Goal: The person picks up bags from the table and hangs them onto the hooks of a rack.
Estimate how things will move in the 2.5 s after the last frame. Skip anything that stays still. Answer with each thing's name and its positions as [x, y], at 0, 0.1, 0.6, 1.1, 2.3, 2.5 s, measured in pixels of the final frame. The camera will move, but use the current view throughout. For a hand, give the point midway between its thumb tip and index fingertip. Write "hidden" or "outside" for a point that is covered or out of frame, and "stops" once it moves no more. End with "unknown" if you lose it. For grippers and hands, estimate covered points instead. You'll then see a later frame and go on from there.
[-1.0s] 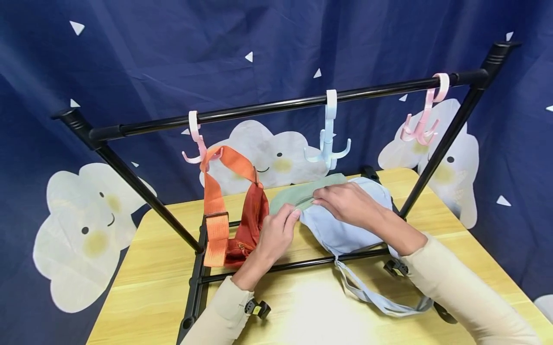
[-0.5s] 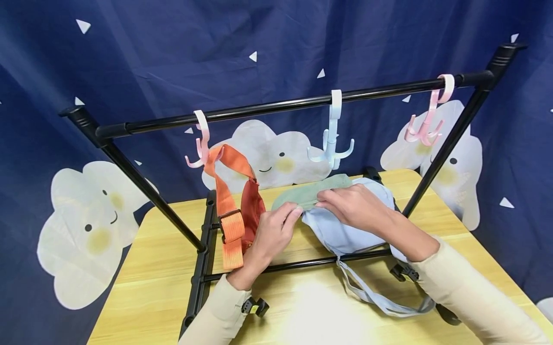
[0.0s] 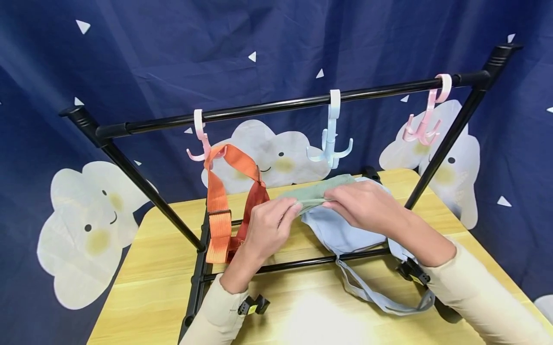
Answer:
green corduroy waist bag: [314, 194] [314, 194] [320, 198] [328, 196] [354, 205] [353, 205]
left hand: [298, 208] [299, 206] [304, 196] [307, 187] [303, 143] [303, 137]
right hand: [326, 204] [328, 202] [339, 195] [355, 188] [366, 152] [363, 147]

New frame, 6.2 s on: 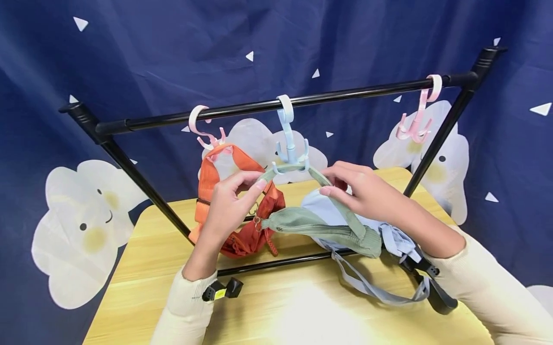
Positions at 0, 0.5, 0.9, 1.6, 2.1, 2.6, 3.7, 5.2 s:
light blue shoulder bag: [346, 215] [346, 215] [346, 215] [346, 215] [346, 215] [346, 215] [349, 209] [372, 239]
left hand: [264, 181] [261, 176] [273, 195] [321, 259] [354, 284] [374, 295] [372, 290] [364, 216]
right hand: [320, 188] [339, 203] [355, 212] [378, 230] [384, 267] [387, 293] [398, 287] [401, 204]

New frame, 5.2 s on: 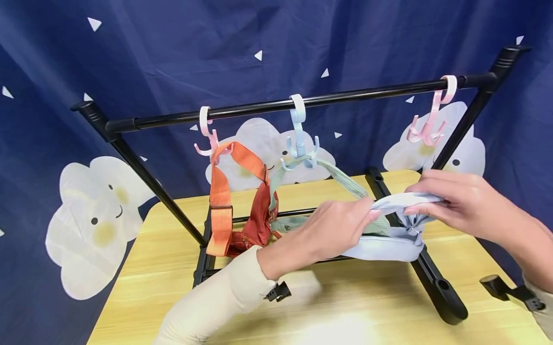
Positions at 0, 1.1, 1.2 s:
light blue shoulder bag: [378, 245] [389, 243] [395, 246]
left hand: [371, 220] [404, 178] [409, 178]
right hand: [411, 209] [446, 160] [452, 158]

